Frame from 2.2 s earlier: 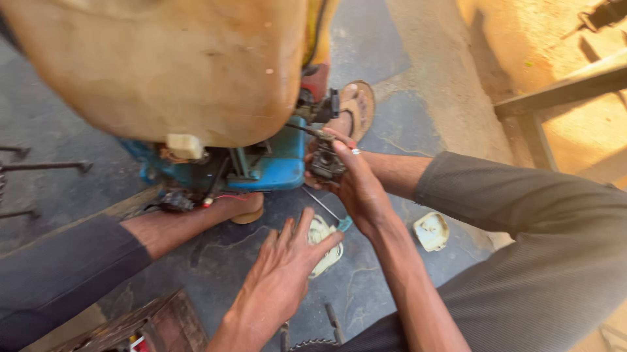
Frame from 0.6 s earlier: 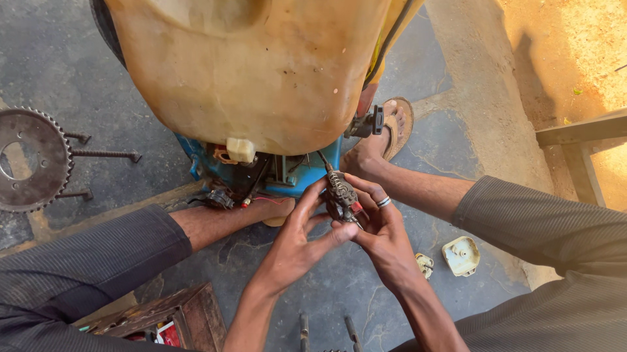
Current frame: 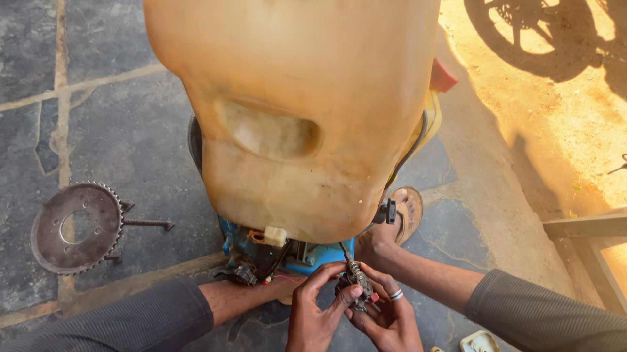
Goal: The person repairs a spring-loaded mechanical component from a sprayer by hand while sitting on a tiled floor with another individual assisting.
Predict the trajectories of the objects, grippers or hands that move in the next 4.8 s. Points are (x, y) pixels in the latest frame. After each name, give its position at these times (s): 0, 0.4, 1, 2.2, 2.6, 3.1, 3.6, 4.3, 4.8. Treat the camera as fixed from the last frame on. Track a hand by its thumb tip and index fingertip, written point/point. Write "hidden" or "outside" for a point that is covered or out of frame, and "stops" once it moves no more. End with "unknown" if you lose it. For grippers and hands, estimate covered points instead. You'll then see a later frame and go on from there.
dark metal carburetor with spring, red tab and cable: (355, 286) (350, 283) (343, 278) (342, 277) (345, 279) (344, 280) (343, 281) (338, 283) (338, 286)
left hand: (359, 287)/(351, 266) (346, 281)/(343, 264) (334, 286)/(336, 258) (330, 281)/(337, 263) (334, 276)/(336, 265) (334, 273)/(340, 269) (340, 271)/(345, 270) (332, 267)/(338, 264) (326, 280)/(333, 264)
right hand: (350, 314)/(362, 268) (344, 309)/(359, 261) (335, 307)/(348, 263) (335, 299)/(346, 267) (336, 301)/(348, 267) (334, 301)/(346, 269) (331, 300)/(346, 270) (327, 302)/(343, 272) (332, 300)/(341, 272)

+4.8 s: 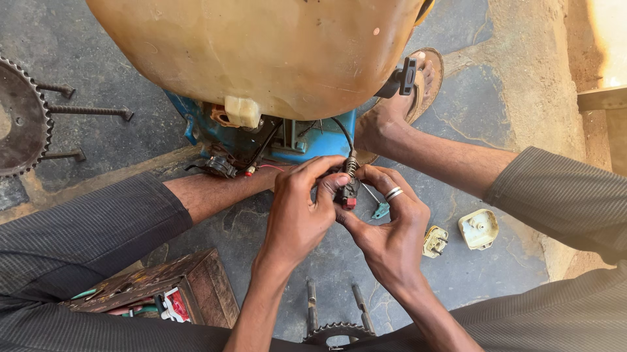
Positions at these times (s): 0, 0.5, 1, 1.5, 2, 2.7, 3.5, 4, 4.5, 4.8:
dark metal carburetor with spring, red tab and cable: (348, 187) (345, 185) (349, 183) (348, 184) (345, 185) (345, 188) (350, 190) (358, 194) (369, 193) (366, 194)
left hand: (333, 177)/(344, 158) (338, 171)/(348, 159) (344, 168)/(355, 159) (345, 172)/(354, 161) (344, 172)/(351, 162) (343, 174)/(349, 162) (348, 187)/(353, 165) (353, 145)/(363, 153) (356, 142)/(359, 153) (354, 140)/(357, 150)
right hand: (339, 203)/(354, 170) (333, 204)/(354, 173) (334, 204)/(360, 175) (333, 202)/(357, 174) (328, 205)/(355, 174) (328, 205)/(358, 178) (335, 209)/(361, 172) (348, 220)/(371, 164) (375, 214)/(374, 161) (376, 216)/(370, 159)

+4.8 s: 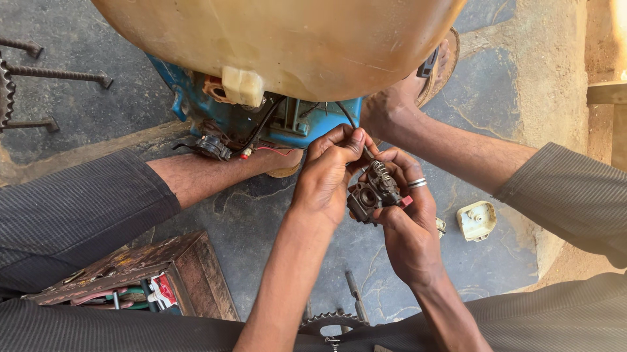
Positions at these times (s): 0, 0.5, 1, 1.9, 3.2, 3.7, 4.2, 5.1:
dark metal carburetor with spring, red tab and cable: (375, 192) (381, 192) (387, 182) (406, 167) (394, 163) stops
left hand: (364, 132)/(367, 143) (354, 112)/(359, 118) (355, 111)/(354, 117) (352, 127)/(367, 111) (338, 111)/(360, 100) (336, 109)/(352, 102) stops
right hand: (385, 217)/(382, 155) (380, 179)/(391, 156) (360, 167)/(380, 162) (378, 149)/(402, 144) (406, 152)/(398, 122) (389, 148)/(396, 122) (397, 152)/(397, 121) (385, 149)/(395, 127)

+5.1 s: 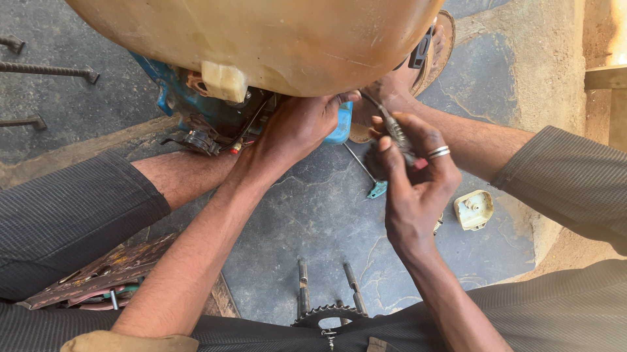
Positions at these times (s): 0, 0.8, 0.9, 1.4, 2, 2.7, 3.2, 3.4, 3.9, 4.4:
dark metal carburetor with spring, red tab and cable: (394, 152) (384, 155) (384, 154) (382, 158) (362, 163) (364, 167) stops
left hand: (338, 96)/(354, 87) (336, 95)/(353, 88) (337, 96)/(353, 89) (372, 206)/(357, 131) (364, 186)/(360, 122) (360, 157)/(364, 133) (348, 154)/(360, 134) (341, 152)/(357, 130) (352, 151)/(362, 134) (356, 155)/(370, 136)
right hand: (387, 139)/(398, 117) (398, 151)/(395, 114) (396, 151)/(397, 113) (385, 161)/(402, 134) (372, 194)/(380, 141) (364, 198)/(381, 138) (351, 195)/(377, 146) (350, 191)/(378, 148) (350, 186)/(378, 151) (355, 189)/(381, 150)

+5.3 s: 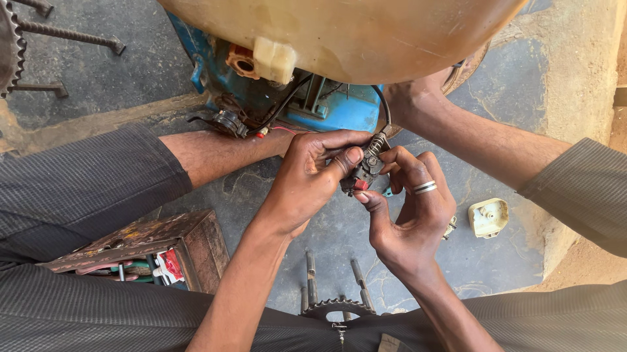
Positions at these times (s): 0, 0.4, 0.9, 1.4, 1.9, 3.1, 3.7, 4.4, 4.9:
right hand: (355, 186)/(384, 159) (355, 187)/(382, 160) (350, 184)/(380, 162) (349, 183)/(379, 158) (349, 185)/(380, 158) (352, 189)/(381, 155) (378, 172)/(385, 152) (373, 176)/(375, 163) (378, 181)/(376, 161)

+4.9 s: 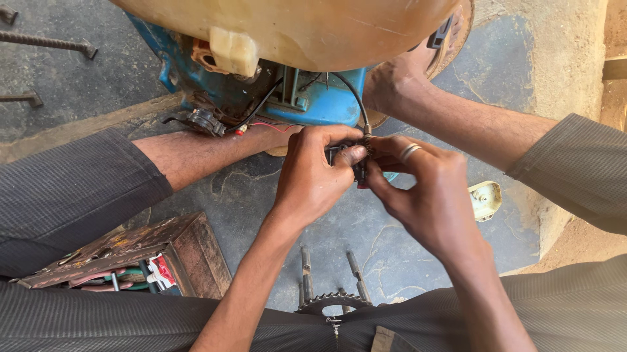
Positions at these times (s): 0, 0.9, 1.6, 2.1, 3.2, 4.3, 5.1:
dark metal carburetor with spring, red tab and cable: (355, 161) (362, 159) (375, 159) (375, 165) (380, 167) (381, 173) (382, 172)
left hand: (361, 151)/(360, 134) (366, 160)/(363, 134) (374, 173)/(388, 137) (380, 120)/(379, 132) (377, 124)/(381, 135) (373, 124)/(372, 133) (373, 124)/(380, 138)
right hand: (371, 169)/(368, 147) (385, 159)/(381, 142) (375, 179)/(389, 132) (370, 174)/(382, 138) (364, 168)/(390, 141) (367, 179)/(398, 134) (361, 168)/(391, 142)

